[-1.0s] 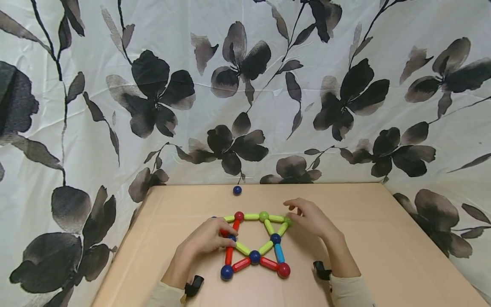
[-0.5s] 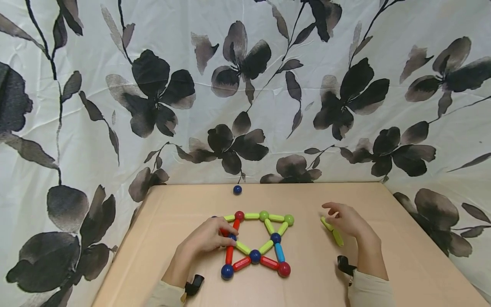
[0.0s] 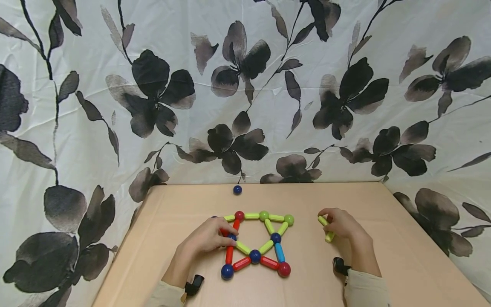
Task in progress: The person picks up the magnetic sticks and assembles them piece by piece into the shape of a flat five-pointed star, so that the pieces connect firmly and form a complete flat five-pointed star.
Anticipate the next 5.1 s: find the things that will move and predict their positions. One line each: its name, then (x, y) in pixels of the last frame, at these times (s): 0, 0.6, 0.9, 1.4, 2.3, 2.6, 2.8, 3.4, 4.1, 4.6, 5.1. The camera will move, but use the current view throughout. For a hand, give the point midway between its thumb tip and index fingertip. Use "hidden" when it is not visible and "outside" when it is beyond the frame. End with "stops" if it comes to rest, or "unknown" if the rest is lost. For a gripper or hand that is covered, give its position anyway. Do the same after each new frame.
lime green magnetic stick: (325, 223) (319, 209) (315, 202) (252, 201) (245, 207) stops
lime green magnetic stick: (331, 236) (331, 236) (331, 236) (331, 236) (331, 236) (331, 236) (331, 236) (331, 236) (331, 236) (323, 233) (307, 213)
right hand: (321, 224) (317, 210) (312, 202) (252, 198) (244, 205) (243, 205) (244, 204) (279, 207) (312, 211) (319, 234) (306, 212)

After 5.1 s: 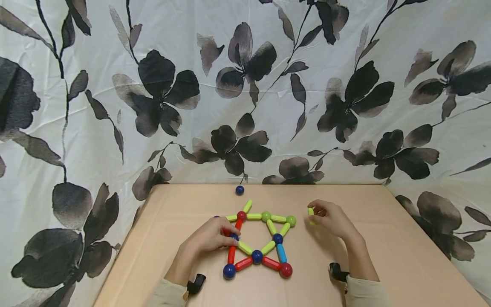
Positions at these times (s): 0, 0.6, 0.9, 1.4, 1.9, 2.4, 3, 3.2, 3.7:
lime green magnetic stick: (311, 216) (274, 199) (266, 199) (261, 205) stops
right hand: (308, 214) (271, 199) (263, 198) (258, 203) (254, 206) (255, 204) (241, 189) (236, 193) unknown

